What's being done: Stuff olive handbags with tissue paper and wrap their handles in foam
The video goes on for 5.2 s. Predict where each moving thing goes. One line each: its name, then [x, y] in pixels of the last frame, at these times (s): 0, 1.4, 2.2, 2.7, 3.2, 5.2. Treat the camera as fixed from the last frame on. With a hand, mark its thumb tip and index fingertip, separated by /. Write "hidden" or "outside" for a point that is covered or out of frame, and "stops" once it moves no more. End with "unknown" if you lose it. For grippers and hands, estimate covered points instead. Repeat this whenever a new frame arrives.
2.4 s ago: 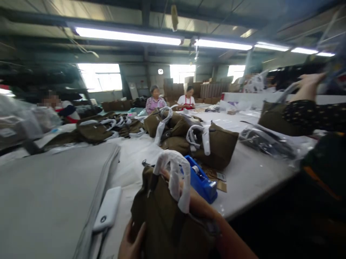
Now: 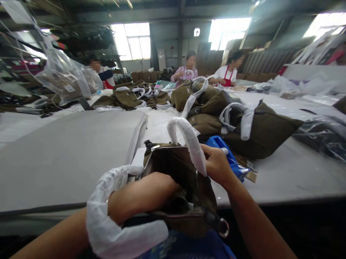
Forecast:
olive handbag with white-wrapped handles: [176, 198] [166, 177] [165, 180] [162, 181] [160, 178] [170, 162]
right hand: [193, 154]/[184, 146] [167, 185]/[169, 182] [165, 185]/[168, 180] [174, 171]/[176, 170] [173, 172]/[173, 170] [163, 165]/[167, 167]

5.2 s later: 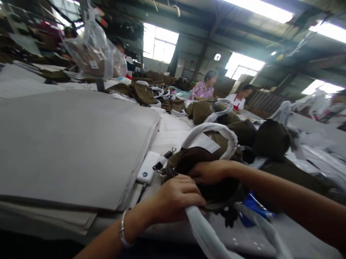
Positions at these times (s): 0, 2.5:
olive handbag with white-wrapped handles: [203, 183] [220, 186]
left hand: [205, 212]/[204, 208] [230, 173]/[220, 168]
right hand: [188, 182]/[191, 186] [234, 189]/[230, 187]

